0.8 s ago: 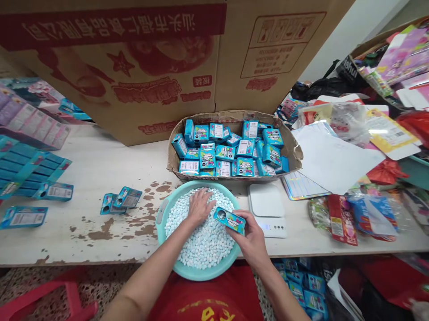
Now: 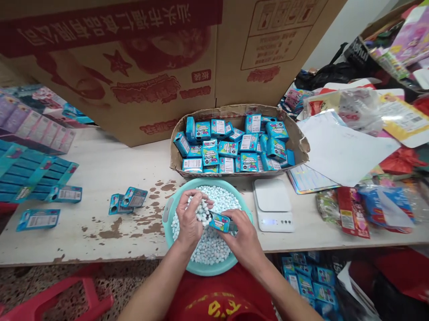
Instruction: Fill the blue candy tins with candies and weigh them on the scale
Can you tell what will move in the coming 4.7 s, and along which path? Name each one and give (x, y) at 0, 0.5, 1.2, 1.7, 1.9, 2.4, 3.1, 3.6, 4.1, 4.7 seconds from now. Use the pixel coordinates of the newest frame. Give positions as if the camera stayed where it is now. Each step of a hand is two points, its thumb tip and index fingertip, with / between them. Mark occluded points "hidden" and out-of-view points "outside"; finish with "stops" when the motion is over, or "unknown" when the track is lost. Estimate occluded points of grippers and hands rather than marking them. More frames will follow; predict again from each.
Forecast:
blue candy tin: (220, 222) (224, 221) (231, 216) (275, 200) (284, 193) stops
blue candy tin: (210, 152) (210, 152) (210, 152) (210, 152) (209, 151) (221, 175) (249, 244) (245, 221) (221, 222) (223, 223)
left hand: (203, 193)/(201, 194) (204, 188)/(208, 204) (215, 194)/(218, 194) (215, 158)/(207, 145) (217, 156)/(209, 144) (215, 169)/(211, 172) (210, 200)/(207, 194) (216, 200)/(211, 206) (209, 193)/(208, 196) (214, 192)/(212, 198)
right hand: (220, 225)/(220, 217) (226, 225)/(225, 217) (234, 220)/(234, 211) (275, 205)/(281, 198) (285, 194)/(290, 191) (255, 211)/(273, 197) (240, 258)/(250, 234) (240, 223)/(246, 214) (215, 225)/(219, 216) (216, 224)/(221, 215)

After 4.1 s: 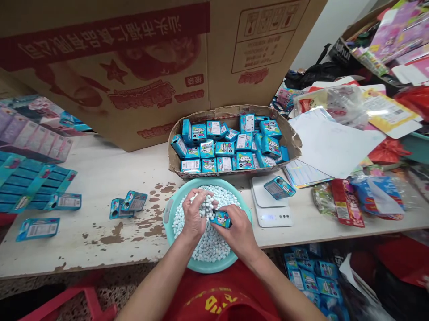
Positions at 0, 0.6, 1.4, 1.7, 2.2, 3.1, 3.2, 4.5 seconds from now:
blue candy tin: (221, 219) (222, 220) (225, 220) (224, 217) (236, 228) (221, 221) (221, 219) (235, 221)
handful of white candies: (208, 208) (210, 211) (216, 213) hidden hidden hidden hidden hidden
handful of white candies: hidden hidden hidden hidden hidden (207, 212) (208, 211) (200, 202)
left hand: (207, 191)/(206, 194) (212, 190)/(210, 196) (218, 193)/(217, 196) (218, 193)/(219, 194) (225, 195)/(224, 192) (207, 194)/(206, 199) (207, 194)/(206, 198) (204, 189)/(204, 196)
right hand: (215, 222)/(218, 213) (216, 221)/(220, 212) (220, 222)/(225, 214) (217, 220)/(223, 211) (229, 232)/(237, 220) (217, 224)/(219, 215) (218, 223)/(220, 214) (229, 227)/(237, 215)

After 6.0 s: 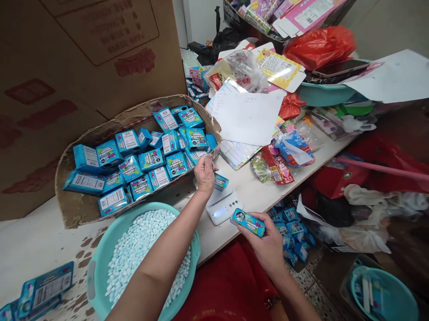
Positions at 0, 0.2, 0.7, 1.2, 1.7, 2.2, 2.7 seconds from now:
left hand: (210, 154)/(211, 168) (210, 154)/(211, 167) (185, 173)/(186, 180) (204, 180)/(209, 182) (210, 173)/(217, 172) (206, 182)/(206, 184) (206, 177)/(212, 179)

